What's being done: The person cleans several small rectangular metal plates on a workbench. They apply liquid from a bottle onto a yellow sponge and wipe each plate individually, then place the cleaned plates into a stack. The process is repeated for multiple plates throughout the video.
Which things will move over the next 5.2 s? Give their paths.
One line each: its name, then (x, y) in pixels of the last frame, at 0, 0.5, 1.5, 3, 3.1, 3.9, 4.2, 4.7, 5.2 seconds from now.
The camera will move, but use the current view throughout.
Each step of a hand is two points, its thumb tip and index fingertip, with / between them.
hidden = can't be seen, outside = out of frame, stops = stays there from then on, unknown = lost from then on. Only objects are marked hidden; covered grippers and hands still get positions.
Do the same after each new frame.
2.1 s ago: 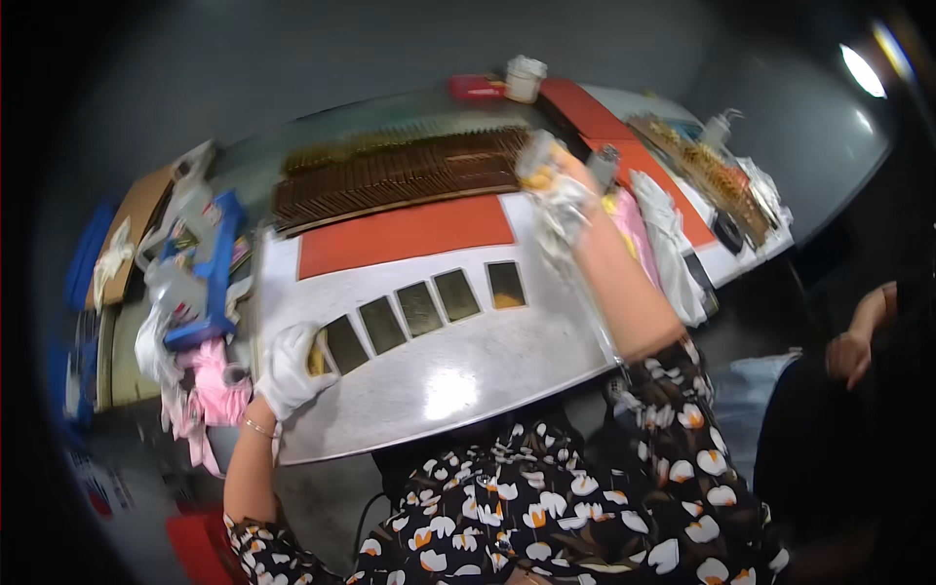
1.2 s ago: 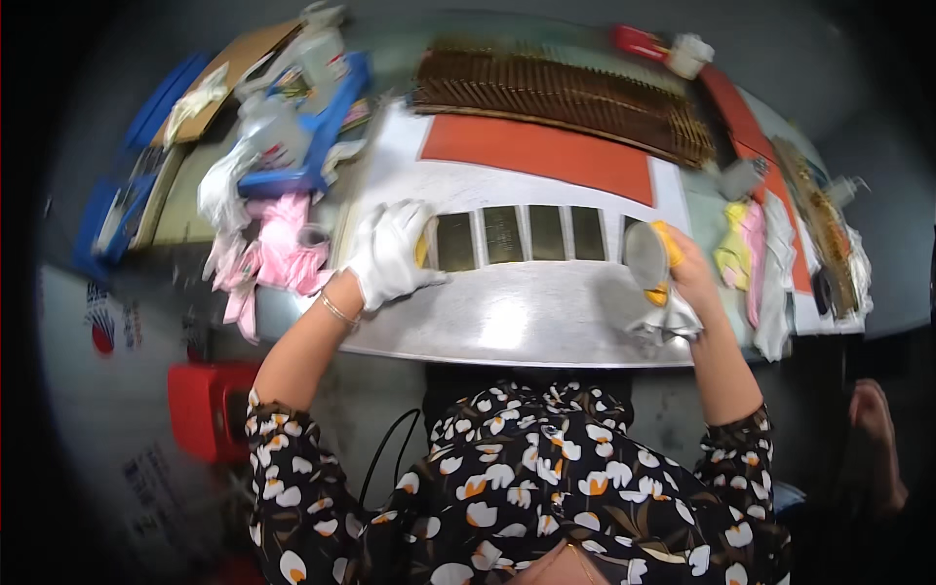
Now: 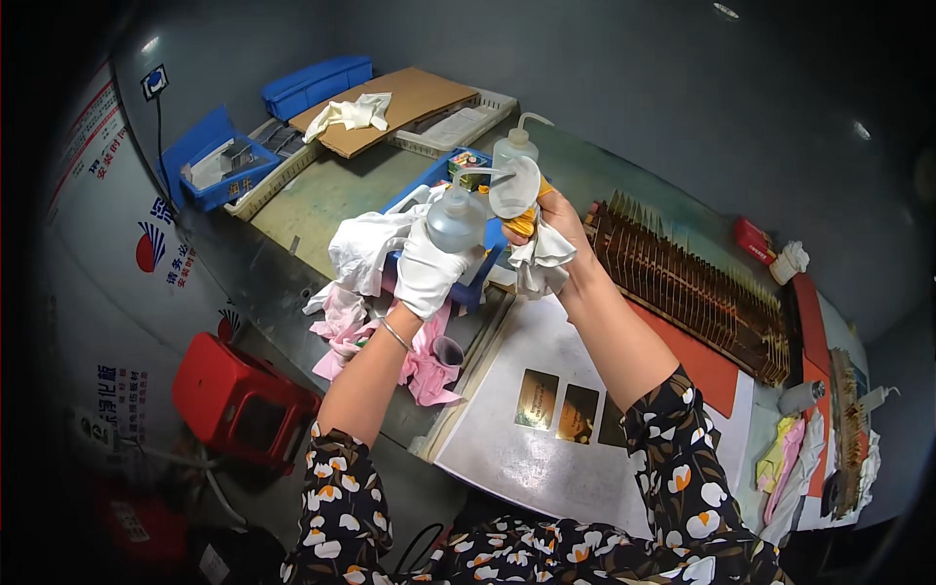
round wiping pad wrapped in white cloth: (522, 209) (521, 201) (759, 358) (755, 503) (757, 505) (735, 541) (758, 527) (711, 443) (724, 467)
clear squeeze bottle with red label: (455, 222) (455, 220) (434, 223) (450, 233) stops
left hand: (483, 249)/(452, 212) (477, 251)/(449, 214) (421, 225)/(397, 197) (763, 487)/(766, 489) (765, 489)/(767, 491) (775, 481)/(778, 481) (779, 445)/(793, 415) (681, 476)/(714, 432) (736, 419)/(719, 416)
right hand: (527, 179)/(509, 172) (536, 163)/(505, 168) (780, 325)/(770, 336) (754, 502)/(758, 501) (753, 508)/(757, 507) (737, 539)/(741, 538) (758, 519)/(762, 518) (712, 436)/(716, 437) (726, 454)/(727, 459)

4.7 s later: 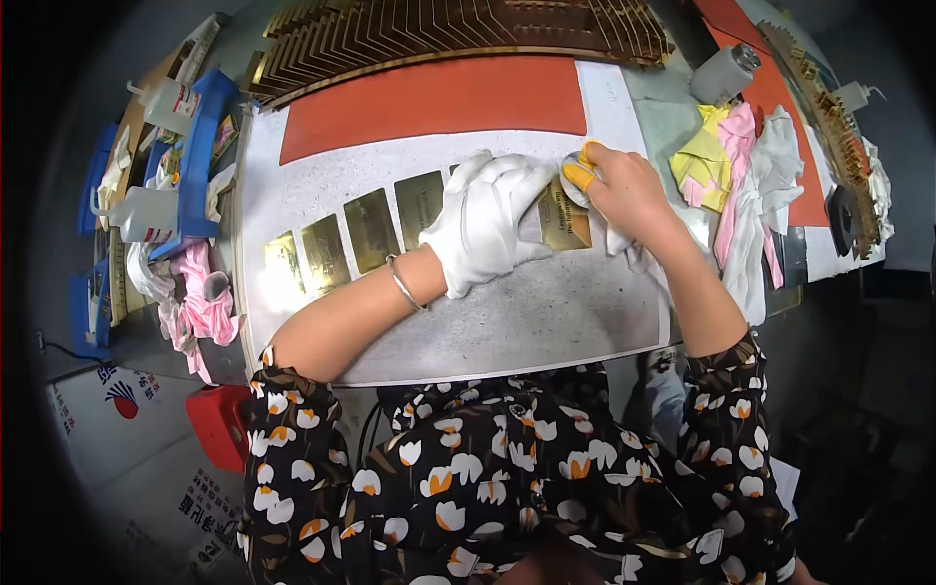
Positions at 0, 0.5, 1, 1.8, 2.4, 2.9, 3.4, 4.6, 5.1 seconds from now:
round wiping pad wrapped in white cloth: (581, 181) (626, 210) (637, 223) (649, 221) (651, 217) (606, 197) (544, 180) (563, 229) (570, 260)
left hand: (544, 251)/(554, 167) (542, 137)/(550, 140) (435, 142)/(449, 150) (290, 200)/(333, 194) (256, 212)/(303, 200) (505, 247)/(479, 155) (552, 240)/(519, 160) (553, 260)/(531, 156) (515, 249)/(500, 148)
right hand: (574, 171)/(590, 169) (615, 191)/(628, 195) (625, 199)/(636, 209) (638, 191)/(644, 201) (645, 191)/(649, 199) (601, 182)/(614, 178) (555, 178)/(558, 173) (555, 229)/(580, 225) (558, 261)/(585, 257)

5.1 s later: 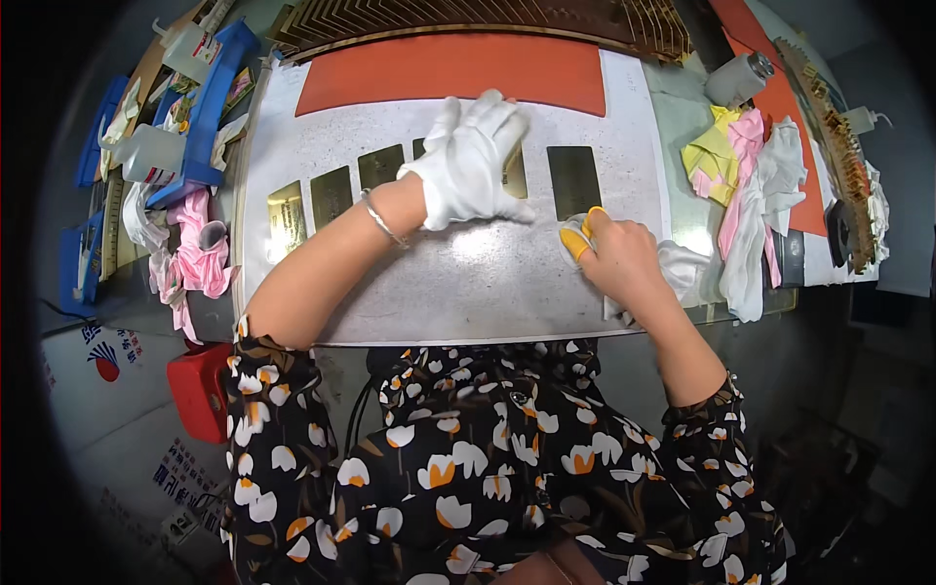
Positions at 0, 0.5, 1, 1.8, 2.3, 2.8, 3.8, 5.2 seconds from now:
round wiping pad wrapped in white cloth: (579, 237) (509, 152) (494, 154) (502, 208) (462, 166) (444, 152) (457, 238) (403, 206)
left hand: (527, 220)/(522, 121) (484, 200)/(461, 119) (491, 200)/(471, 121) (468, 212)/(453, 118) (430, 210)/(406, 129) (436, 207)/(413, 126) (400, 220)/(372, 131) (394, 229)/(372, 140)
right hand: (568, 237)/(594, 236) (504, 143)/(530, 142) (496, 151)/(514, 145) (494, 209)/(524, 208) (463, 159)/(482, 155) (451, 148)/(464, 143) (449, 237)/(477, 231) (397, 203)/(425, 198)

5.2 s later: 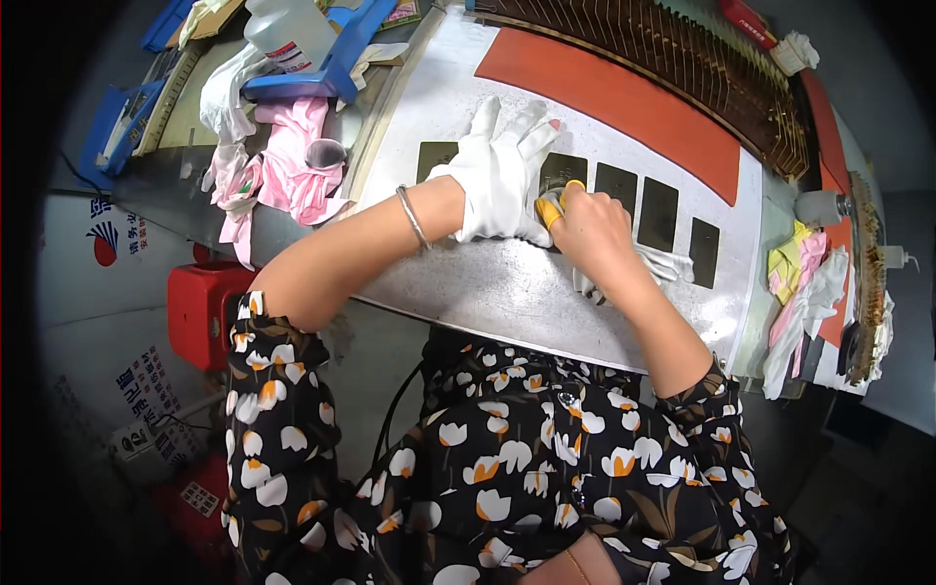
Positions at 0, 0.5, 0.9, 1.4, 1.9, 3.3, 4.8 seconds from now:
round wiping pad wrapped in white cloth: (551, 212) (542, 248) (499, 155) (495, 196) (497, 256) (445, 312) (732, 372)
left hand: (542, 232)/(547, 138) (483, 217)/(483, 119) (482, 221)/(479, 125) (484, 227)/(491, 136) (461, 219)/(469, 112) (402, 216)/(428, 115) (636, 259)/(656, 174)
right hand: (548, 207)/(573, 213) (541, 239)/(570, 237) (504, 150)/(519, 151) (493, 192)/(519, 193) (499, 254)/(517, 249) (449, 304)/(462, 300) (737, 352)/(731, 358)

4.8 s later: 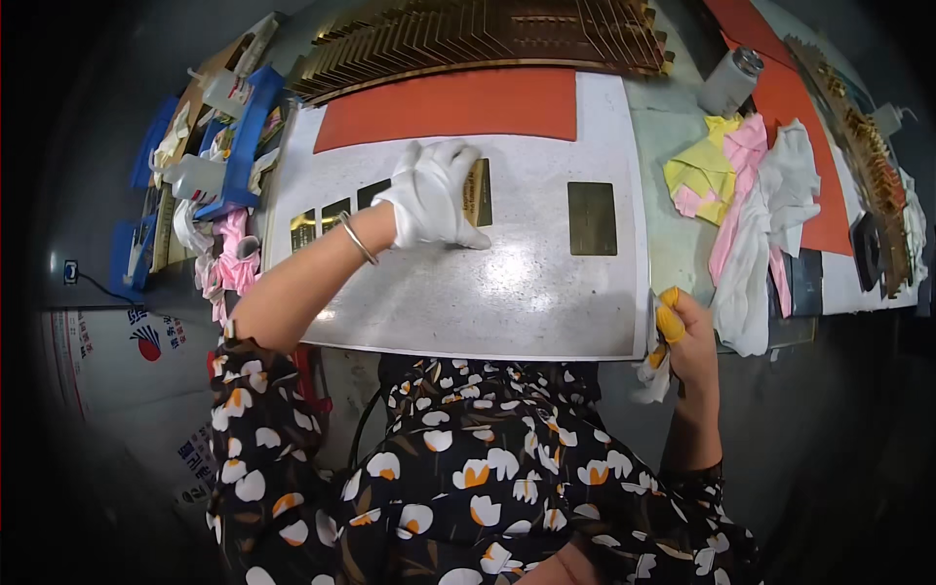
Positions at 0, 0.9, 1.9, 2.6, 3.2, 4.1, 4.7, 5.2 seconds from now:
round wiping pad wrapped in white cloth: (657, 336) (655, 333) (659, 330) (668, 326) (667, 325) (676, 319) (683, 319) (690, 314)
gold metal plate: (303, 230) (303, 230) (303, 230) (303, 230) (303, 230) (303, 230) (311, 235) (321, 238)
gold metal plate: (335, 215) (335, 215) (335, 215) (335, 215) (335, 215) (356, 228) (333, 236) (333, 236)
gold metal plate: (371, 196) (371, 196) (371, 196) (391, 212) (384, 213) (383, 223) stops
gold metal plate: (423, 195) (423, 195) (440, 209) stops
gold metal plate: (477, 193) (491, 204) (509, 194) stops
left hand: (482, 243)/(473, 154) (495, 240)/(504, 167) (434, 234)/(443, 190) (391, 239)/(384, 180) (394, 237)/(390, 175) (350, 251)/(358, 199) (321, 263)/(312, 200) (321, 261)/(316, 217)
right hand: (654, 309)/(653, 318) (653, 303)/(652, 312) (664, 296)/(658, 305) (675, 290)/(667, 295) (677, 289)/(668, 292) (687, 285)/(677, 285) (697, 283)/(686, 283) (704, 285)/(694, 278)

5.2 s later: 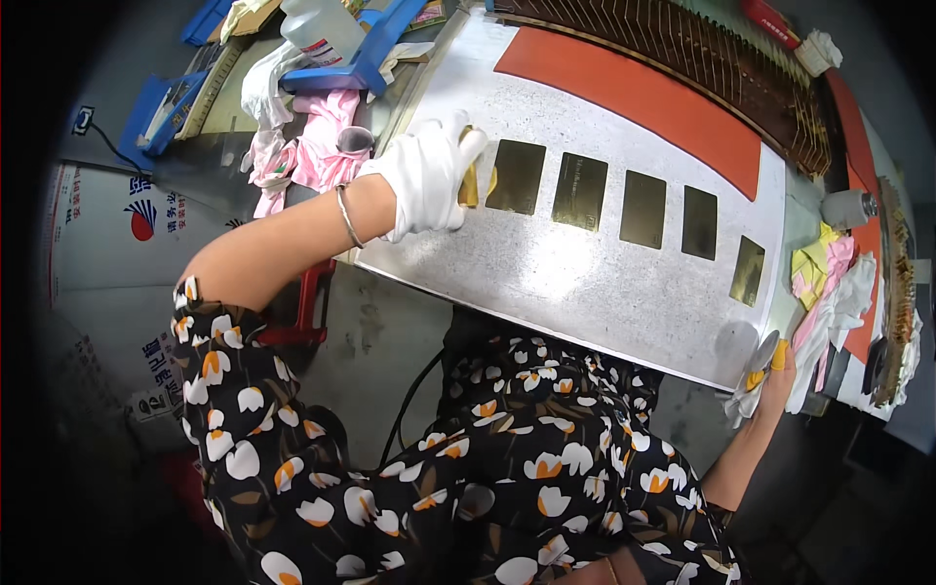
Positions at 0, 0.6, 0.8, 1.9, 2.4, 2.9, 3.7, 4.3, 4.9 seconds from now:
round wiping pad wrapped in white cloth: (759, 366) (761, 371) (763, 364) (760, 366) (757, 367) (758, 367) (747, 366) (598, 184) (728, 382)
gold metal plate: (477, 173) (451, 173) (451, 173) (451, 173) (451, 173) (451, 173) (451, 173) (451, 173) hidden
left hand: (455, 198)/(470, 144) (429, 152)/(447, 105) (450, 121)/(487, 115) (530, 114)/(533, 128) (552, 118)/(555, 136) (629, 158)/(623, 151) (646, 149)/(640, 155) (563, 216)/(572, 134) (711, 175)/(695, 178)
right hand: (777, 347)/(770, 338) (780, 348)/(773, 339) (781, 348)/(775, 340) (778, 350)/(772, 342) (776, 350)/(771, 340) (774, 349)/(768, 341) (758, 344)/(753, 344) (603, 187)/(612, 189) (732, 362)/(729, 371)

